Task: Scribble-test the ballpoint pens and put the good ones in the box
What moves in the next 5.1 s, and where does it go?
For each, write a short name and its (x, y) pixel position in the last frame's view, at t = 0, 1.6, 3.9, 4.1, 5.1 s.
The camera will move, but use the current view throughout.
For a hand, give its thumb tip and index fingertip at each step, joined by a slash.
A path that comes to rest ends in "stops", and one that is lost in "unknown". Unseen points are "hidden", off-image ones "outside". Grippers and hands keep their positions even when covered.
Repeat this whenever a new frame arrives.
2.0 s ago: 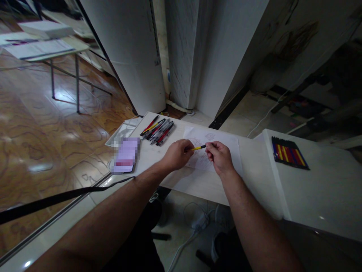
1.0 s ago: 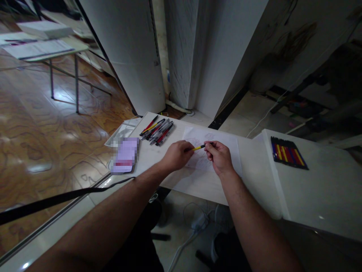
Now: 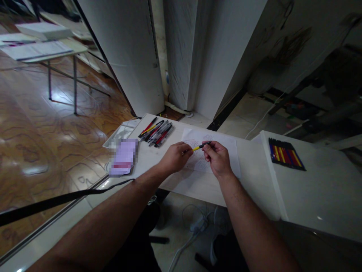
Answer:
yellow and black ballpoint pen: (198, 148) (208, 150) (203, 158) stops
left hand: (192, 152)/(193, 154) (181, 156)/(186, 153) (181, 157)/(185, 151) unknown
right hand: (204, 145)/(204, 143) (213, 141)/(219, 139) (192, 160)/(190, 160) stops

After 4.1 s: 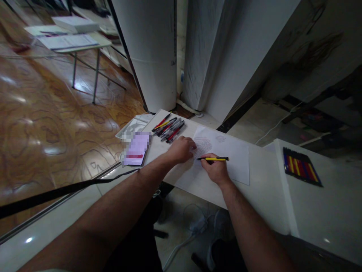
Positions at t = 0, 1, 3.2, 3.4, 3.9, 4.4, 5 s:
yellow and black ballpoint pen: (213, 159) (215, 158) hidden (210, 153) (215, 149) (214, 150) (218, 148)

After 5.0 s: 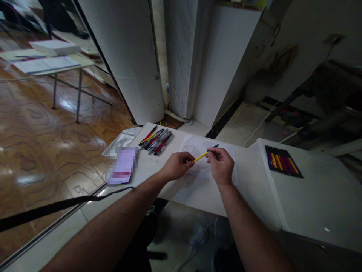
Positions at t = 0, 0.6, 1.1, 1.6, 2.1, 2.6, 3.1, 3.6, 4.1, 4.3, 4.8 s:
yellow and black ballpoint pen: (204, 155) (211, 156) (218, 157) (223, 159) (225, 158) (230, 158) (238, 156) (274, 161) (302, 163) (305, 162) (300, 162)
left hand: (193, 163)/(195, 162) (200, 166)/(199, 165) (209, 169)/(206, 166) (215, 170)/(213, 167) (217, 171)/(214, 168) (225, 170)/(221, 168) (222, 169)/(221, 169) (217, 173)/(218, 170) (216, 172)/(215, 167) stops
right hand: (209, 151)/(210, 149) (210, 154)/(215, 156) (212, 161)/(217, 162) (217, 164)/(221, 163) (219, 164)/(222, 164) (225, 165)/(223, 162) (233, 164)/(232, 164) (269, 165)/(267, 165) (299, 169)/(300, 168) stops

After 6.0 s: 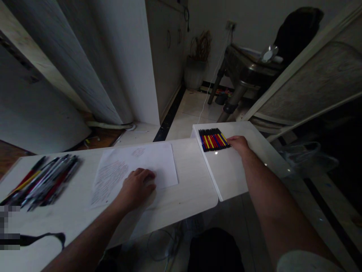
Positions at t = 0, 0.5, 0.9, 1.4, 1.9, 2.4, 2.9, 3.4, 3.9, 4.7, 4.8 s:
red ballpoint pen: (59, 182) (59, 182) (59, 182) hidden hidden hidden hidden hidden hidden (128, 180) (129, 182)
left hand: (152, 184)/(154, 178) (151, 186)/(154, 179) (142, 195)/(146, 189) (67, 199)/(67, 193) (61, 199)/(62, 192) (61, 197)/(66, 190) (63, 199)/(75, 187) (62, 198)/(67, 189) (62, 197)/(61, 187) (112, 195)/(115, 189) (114, 196)/(116, 190)
right hand: (226, 142)/(226, 140) (229, 141)/(229, 140) (182, 166)/(182, 166) (140, 187)/(142, 186) (140, 183)/(141, 183) (141, 183)/(141, 183) (139, 184)/(140, 184) (139, 185)/(140, 183) (142, 186)/(142, 178) (128, 174)/(135, 173) (127, 174)/(135, 173)

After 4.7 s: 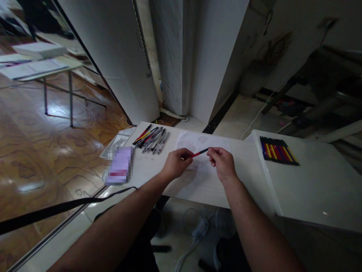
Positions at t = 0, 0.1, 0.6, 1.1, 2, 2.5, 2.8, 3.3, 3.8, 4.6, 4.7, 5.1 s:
red ballpoint pen: (196, 155) (197, 156) (196, 158) (197, 158) (198, 159) (198, 161) (198, 160) (199, 161) (199, 161) (194, 163) stops
left hand: (191, 160)/(193, 157) (193, 161)/(194, 158) (195, 162)/(195, 160) (194, 160)/(196, 161) (195, 161)/(198, 164) (197, 165)/(196, 164) stops

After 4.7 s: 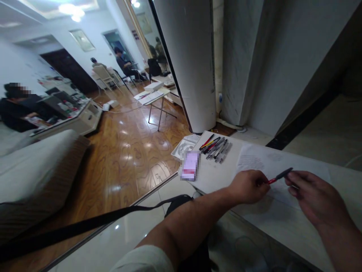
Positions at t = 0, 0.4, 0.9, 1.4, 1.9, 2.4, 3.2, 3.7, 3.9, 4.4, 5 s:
red ballpoint pen: (271, 181) (272, 180) (273, 179) (272, 178) (269, 180) (267, 176) (268, 178) (269, 179) (268, 179) (265, 177) (246, 169)
black pen grip section: (284, 173) (285, 176) (289, 174) (297, 171) (310, 168) (304, 172) (296, 175) (304, 170) (320, 169) (326, 170) (301, 172)
thin pen ink refill: hidden hidden hidden (281, 175) (283, 175) (277, 166) (282, 170) (290, 170) (302, 168) (307, 168) (286, 172)
left hand: (272, 189)/(269, 185) (270, 185)/(270, 185) (269, 184)/(269, 183) (268, 183)/(269, 182) (268, 183)/(270, 183) (268, 179)/(269, 179) (270, 181)/(272, 181) (270, 181)/(272, 182) (269, 181)/(271, 181) (266, 177)/(267, 176) (248, 165)/(247, 164)
right hand: (288, 175)/(292, 175) (290, 172)/(289, 167) (284, 174)/(284, 171) (289, 172)/(288, 170) (307, 167)/(303, 165) (290, 172)/(290, 169) (279, 173)/(279, 174) (288, 170)/(289, 171) (303, 168)/(303, 168) (309, 168)/(309, 168) (287, 171)/(288, 172)

